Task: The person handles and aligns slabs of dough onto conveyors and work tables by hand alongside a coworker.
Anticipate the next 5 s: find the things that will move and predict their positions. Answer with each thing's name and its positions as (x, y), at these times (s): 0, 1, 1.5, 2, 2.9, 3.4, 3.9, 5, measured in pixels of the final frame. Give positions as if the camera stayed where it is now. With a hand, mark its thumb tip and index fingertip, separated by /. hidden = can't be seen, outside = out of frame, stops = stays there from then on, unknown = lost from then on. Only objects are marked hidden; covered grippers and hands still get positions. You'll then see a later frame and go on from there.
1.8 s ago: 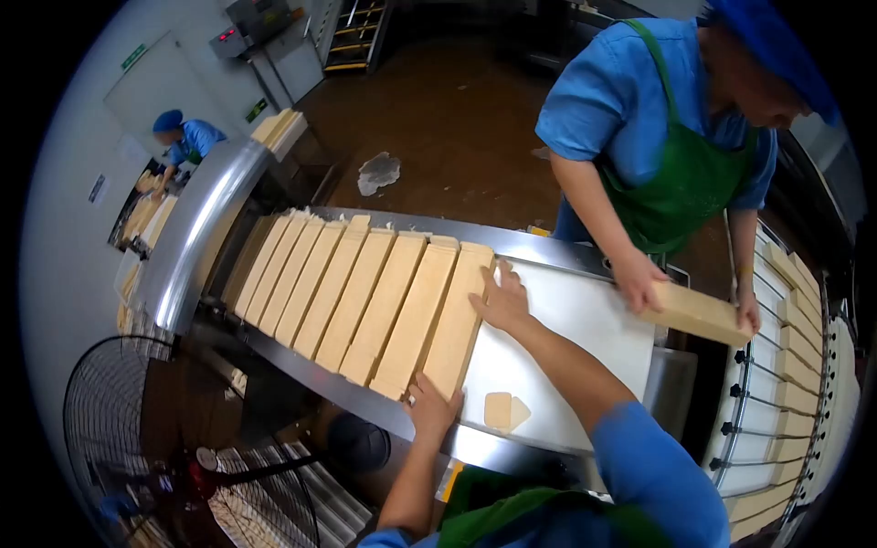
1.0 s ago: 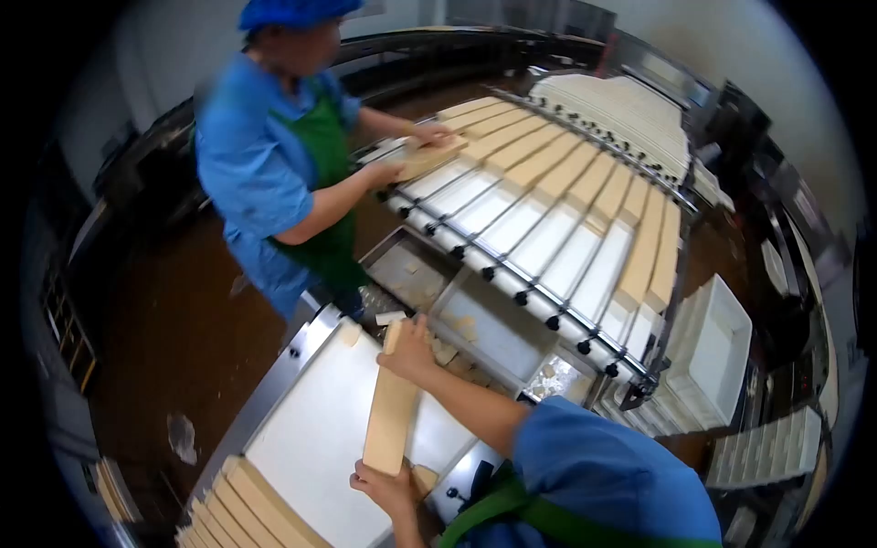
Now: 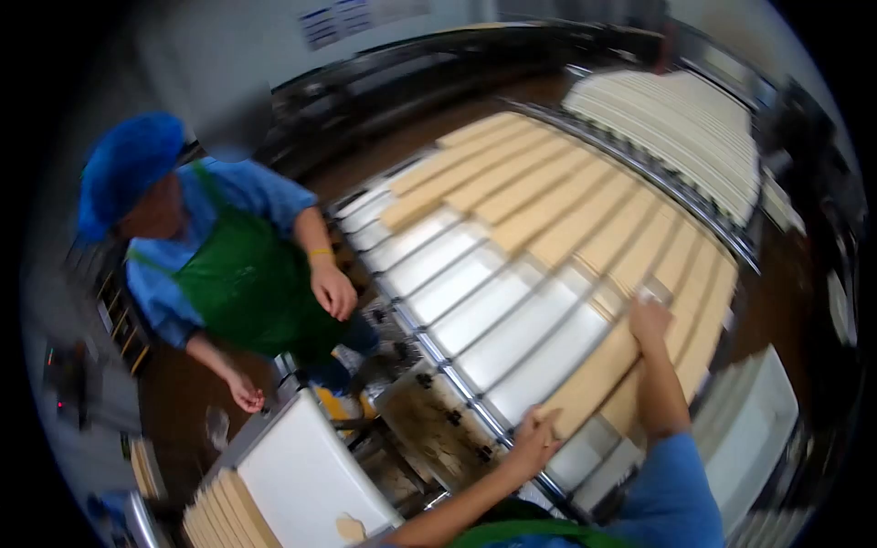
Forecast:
long dough slab stack: (598, 373) (581, 345) hidden hidden hidden hidden hidden hidden
long dough slab stack: (242, 524) (242, 524) (255, 515) (253, 516) (293, 491) (393, 462) (541, 374) (564, 345)
left hand: (557, 438)/(559, 408) (349, 516)/(330, 506) outside outside (306, 543)/(279, 530) (363, 510)/(329, 486) (492, 443)/(474, 406) (479, 453)/(467, 425)
right hand: (636, 296)/(649, 302) (525, 325)/(552, 295) (301, 531)/(297, 527) (248, 520)/(242, 511) (271, 461)/(285, 436) (428, 415)/(472, 392) (583, 302)/(596, 302) (571, 318)/(587, 295)

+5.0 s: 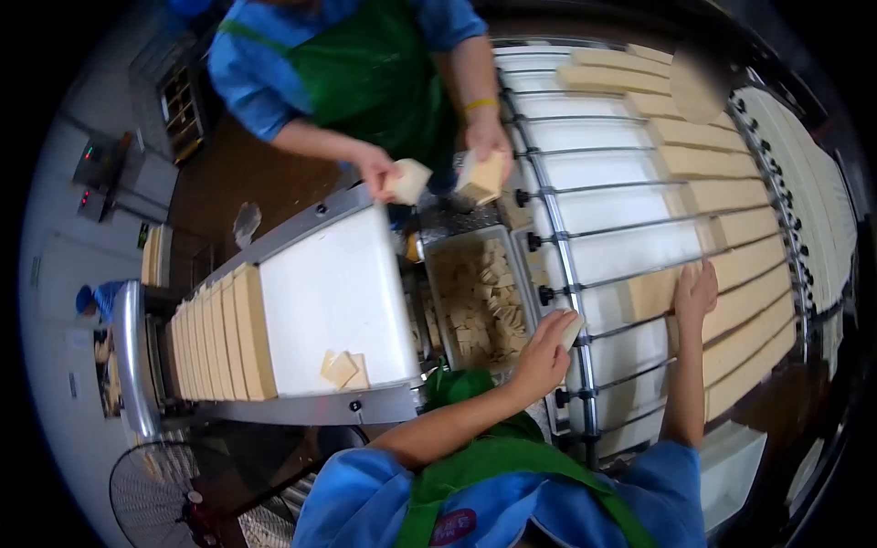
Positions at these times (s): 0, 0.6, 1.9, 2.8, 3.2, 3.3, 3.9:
long dough slab stack: (254, 332) (266, 327) (353, 305) (640, 250) (667, 246) (670, 243) (703, 237)
small dough offcut: hidden hidden hidden hidden (618, 258) (623, 262) (555, 266)
left hand: (562, 348)/(568, 312) (288, 380)/(256, 382) (326, 365)/(297, 348) (580, 276)/(588, 243) (617, 262)/(628, 231) (622, 263)/(630, 233) (403, 332)/(402, 323)
right hand: (685, 269)/(705, 260) (428, 306)/(422, 288) (337, 266)/(375, 233) (699, 219)/(703, 229) (706, 219)/(718, 225) (701, 217)/(714, 223) (540, 311)/(542, 310)

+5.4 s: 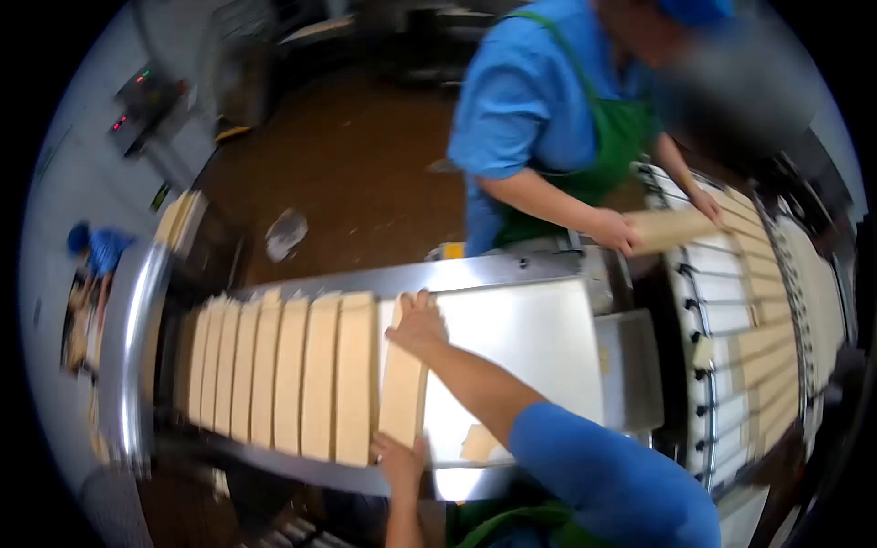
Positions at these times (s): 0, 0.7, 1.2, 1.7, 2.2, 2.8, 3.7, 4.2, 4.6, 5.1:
long dough slab stack: (404, 375) (660, 339) (727, 314) (733, 316) (756, 314) stops
long dough slab stack: (321, 375) (321, 375) (321, 375) (321, 375) (321, 375) (321, 375) (377, 380) (390, 367) (391, 378) (498, 360)
bunch of dough offcuts: hidden hidden (724, 309) (718, 317) (698, 352) (657, 370) hidden hidden hidden hidden
left hand: (420, 442)/(373, 436) (627, 378)/(628, 340) (719, 321)/(728, 292) (715, 321)/(722, 305) (694, 349)/(693, 350) (664, 374)/(657, 356) (411, 456)/(384, 458) (413, 435)/(366, 433) (416, 433)/(369, 434) (475, 423)/(440, 399)
right hand: (390, 331)/(409, 296) (708, 320)/(725, 322) (747, 307)/(747, 316) (755, 306)/(755, 309) (728, 352)/(733, 338) (695, 374)/(703, 352) (680, 370)/(680, 366) (449, 399)/(447, 367) (366, 322)/(384, 291) (509, 320)/(543, 298)

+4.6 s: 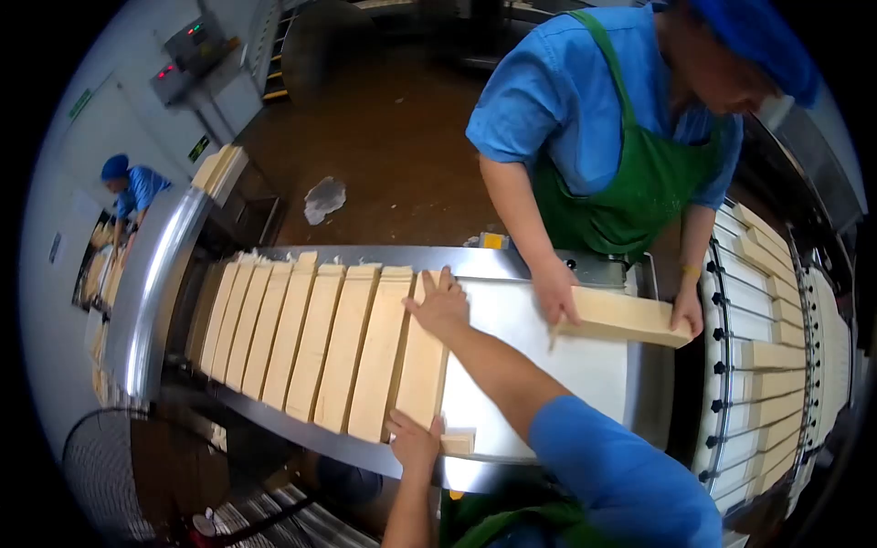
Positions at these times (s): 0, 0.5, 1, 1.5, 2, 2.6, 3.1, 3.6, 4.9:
long dough slab stack: (422, 359) (543, 361) (739, 460) (745, 504) (754, 498) (771, 485) hidden hidden hidden
long dough slab stack: (345, 348) (345, 348) (345, 348) (345, 348) (345, 348) (345, 348) (345, 348) (410, 352) (690, 402)
left hand: (439, 419)/(390, 413) (500, 418)/(470, 388) (691, 477)/(721, 448) (698, 538)/(720, 524) (709, 521)/(726, 511) (696, 446)/(707, 417) (528, 446)/(505, 437) (425, 423)/(378, 413) (622, 425)/(623, 394)
right hand: (408, 298)/(431, 270) (552, 319)/(587, 303) (751, 451)/(755, 460) (757, 481)/(752, 487) (762, 481)/(765, 483) (757, 444)/(763, 438) (674, 434)/(676, 424) (531, 426)/(528, 413) (706, 382)/(726, 387)

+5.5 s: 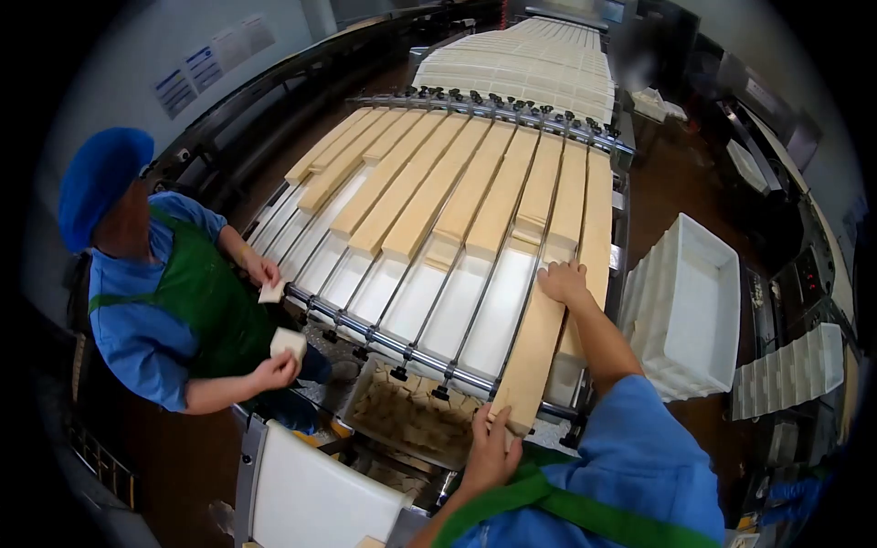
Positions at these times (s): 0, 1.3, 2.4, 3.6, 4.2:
long dough slab stack: (532, 348) (505, 343) (505, 343) (505, 343) hidden
long dough slab stack: outside outside outside (372, 430) (497, 314)
left hand: (520, 442)/(508, 408) (381, 508)/(372, 504) outside (369, 498)/(330, 483) (479, 395)/(463, 366)
right hand: (541, 274)/(551, 271) (415, 355)/(406, 326) outside (380, 377)/(413, 342) (509, 239)/(521, 241)

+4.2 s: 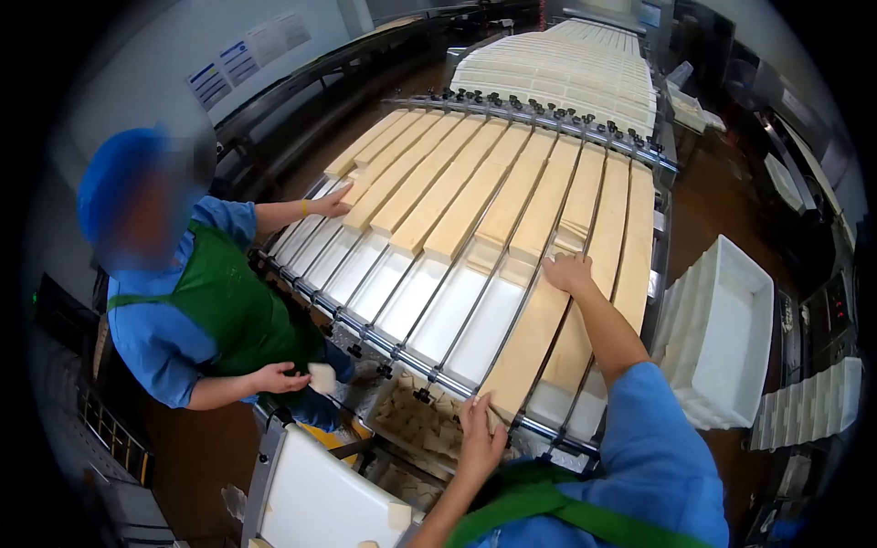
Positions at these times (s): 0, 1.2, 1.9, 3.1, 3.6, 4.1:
long dough slab stack: outside outside outside outside (332, 501) (437, 398)
left hand: (501, 426)/(488, 396) (406, 470)/(393, 459) outside outside (359, 540)/(328, 534) (428, 458)/(397, 433)
right hand: (546, 261)/(558, 263) (452, 345)/(461, 312) (345, 542)/(353, 542) outside/(254, 531) (329, 456)/(348, 421) (482, 308)/(502, 300)

